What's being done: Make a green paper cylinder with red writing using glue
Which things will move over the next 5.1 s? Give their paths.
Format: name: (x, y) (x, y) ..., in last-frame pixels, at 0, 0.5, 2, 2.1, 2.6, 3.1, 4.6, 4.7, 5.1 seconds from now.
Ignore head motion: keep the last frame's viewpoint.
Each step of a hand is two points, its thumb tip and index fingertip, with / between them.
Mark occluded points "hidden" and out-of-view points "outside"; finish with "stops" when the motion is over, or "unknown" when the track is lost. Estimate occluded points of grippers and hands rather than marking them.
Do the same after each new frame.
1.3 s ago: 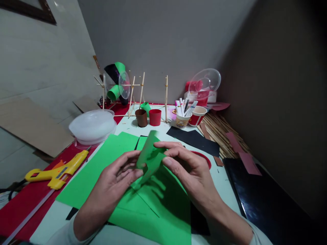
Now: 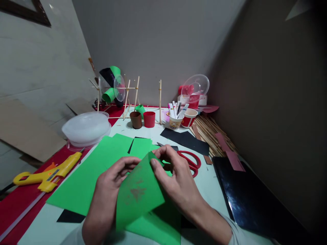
green paper strip with red writing: (140, 191) (131, 159) (134, 159) (134, 158) (136, 161) (134, 165) (139, 170) (139, 170) (136, 176)
left hand: (142, 174)/(139, 164) (140, 168)/(125, 177) (136, 166)/(131, 163) (135, 167)/(129, 163) (136, 170)/(132, 165) unknown
right hand: (152, 158)/(154, 161) (152, 165)/(146, 168) (151, 166)/(151, 155) (151, 166)/(150, 156) (141, 183)/(145, 170) (140, 182)/(143, 178) unknown

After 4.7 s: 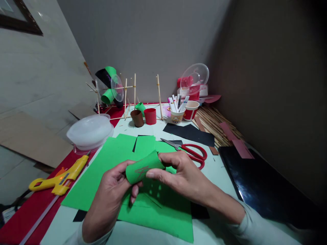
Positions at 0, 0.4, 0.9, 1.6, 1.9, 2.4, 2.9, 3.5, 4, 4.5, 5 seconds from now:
green paper strip with red writing: (144, 167) (142, 173) (143, 175) (154, 163) (152, 152) (142, 159) (122, 163) (125, 159) (130, 153) (129, 161) (133, 167)
left hand: (143, 169)/(142, 168) (144, 176)/(140, 169) (133, 169)/(129, 167) (129, 164)/(131, 154) (141, 173)/(140, 153) (137, 172)/(128, 167) (116, 173)/(109, 178) (116, 164)/(113, 162) (124, 162)/(119, 163) (123, 165)/(119, 163) (130, 169)/(122, 169)
right hand: (144, 172)/(159, 181) (154, 166)/(152, 156) (162, 167)/(153, 172) (165, 156)/(159, 163) (157, 147)/(155, 152) (157, 150)/(155, 155) (137, 158)/(137, 162) (130, 166)/(134, 141) (137, 156)/(140, 161) (150, 138)/(146, 138) (147, 159)/(139, 157)

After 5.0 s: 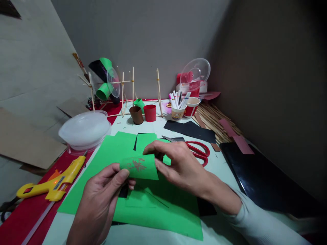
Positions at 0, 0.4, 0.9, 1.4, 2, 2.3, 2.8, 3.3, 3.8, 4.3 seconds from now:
green paper strip with red writing: (139, 167) (137, 165) (141, 169) (140, 178) (143, 170) (142, 175) (144, 183) (138, 175) (137, 179) (134, 175)
left hand: (138, 170)/(127, 171) (136, 170)/(124, 170) (136, 170)/(128, 169) (136, 171)/(128, 173) (132, 171)/(130, 172) (131, 169)/(131, 174) (123, 171)/(126, 168) (121, 168)/(122, 175) (122, 171)/(122, 174) (124, 174)/(120, 172)
right hand: (154, 159)/(145, 157) (155, 159)/(142, 147) (156, 163)/(140, 163) (161, 168)/(141, 166) (156, 159)/(146, 155) (154, 164)/(141, 158) (159, 163)/(139, 156) (158, 163)/(137, 156) (154, 171)/(138, 162) (151, 172)/(133, 161)

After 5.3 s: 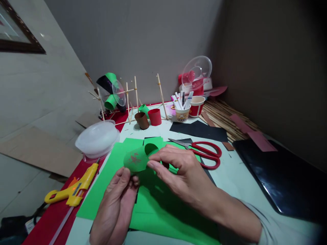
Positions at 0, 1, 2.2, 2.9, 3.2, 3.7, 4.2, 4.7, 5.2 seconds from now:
green paper strip with red writing: (141, 158) (147, 160) (164, 159) (164, 160) (165, 161) (164, 161) (161, 162) (160, 156) (169, 146)
left hand: (130, 165)/(125, 170) (146, 177)/(138, 173) (162, 161)/(169, 167) (157, 166)/(164, 167) (157, 164)/(165, 166) (157, 164)/(164, 166) (158, 163)/(163, 167) (159, 164)/(164, 166) (167, 165)/(166, 163)
right hand: (148, 163)/(145, 167) (156, 172)/(149, 176) (174, 149)/(169, 142) (165, 149)/(160, 138) (167, 151)/(162, 155) (166, 140)/(160, 137) (169, 153)/(165, 144) (169, 165)/(169, 169) (174, 146)/(175, 150)

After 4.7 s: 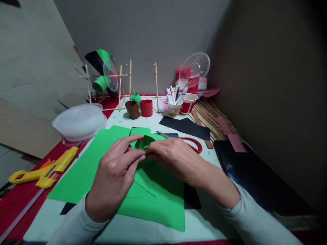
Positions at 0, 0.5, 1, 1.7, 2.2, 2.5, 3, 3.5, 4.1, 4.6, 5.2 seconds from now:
green paper strip with red writing: (145, 146) (155, 137) (153, 134) (149, 135) (142, 114) (142, 116) (143, 114) (143, 104) (159, 117) (157, 124) (161, 126)
left hand: (141, 153)/(147, 155) (150, 155)/(149, 153) (153, 142)/(145, 149) (146, 140)/(147, 142) (163, 144)/(164, 146) (171, 160)/(178, 159) (175, 173)/(181, 177) (152, 130)/(154, 133) (153, 127)/(150, 129) (150, 125)/(146, 129) (153, 127)/(149, 131)
right hand: (152, 155)/(151, 158) (160, 138)/(160, 142) (159, 127)/(165, 133) (153, 132)/(154, 137) (141, 120)/(140, 116) (143, 120)/(143, 116) (147, 116)/(147, 119) (147, 102)/(150, 105) (171, 117)/(173, 123) (170, 122)/(169, 125) (170, 124)/(175, 118)

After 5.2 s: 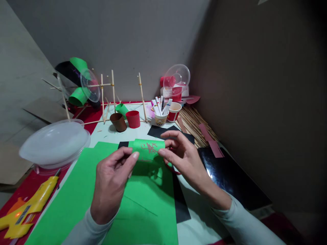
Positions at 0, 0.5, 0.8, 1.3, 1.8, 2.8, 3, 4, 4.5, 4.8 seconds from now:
green paper strip with red writing: (149, 150) (156, 149) (162, 149) (152, 153) (149, 149) (147, 148) (147, 149) (145, 157) (145, 158) (146, 152)
left hand: (141, 153)/(138, 156) (146, 157)/(147, 157) (150, 161)/(154, 165) (142, 155)/(140, 153) (140, 155)/(140, 160) (141, 155)/(135, 155) (137, 155)/(133, 157) (129, 156)/(126, 153) (127, 153)/(126, 154) (129, 152)/(128, 158)
right hand: (158, 149)/(162, 139) (166, 141)/(167, 137) (169, 139)/(173, 134) (168, 147)/(164, 149) (157, 154)/(162, 133) (160, 154)/(162, 142) (160, 154)/(161, 151) (151, 162)/(156, 176) (148, 166)/(148, 175) (151, 164)/(154, 176)

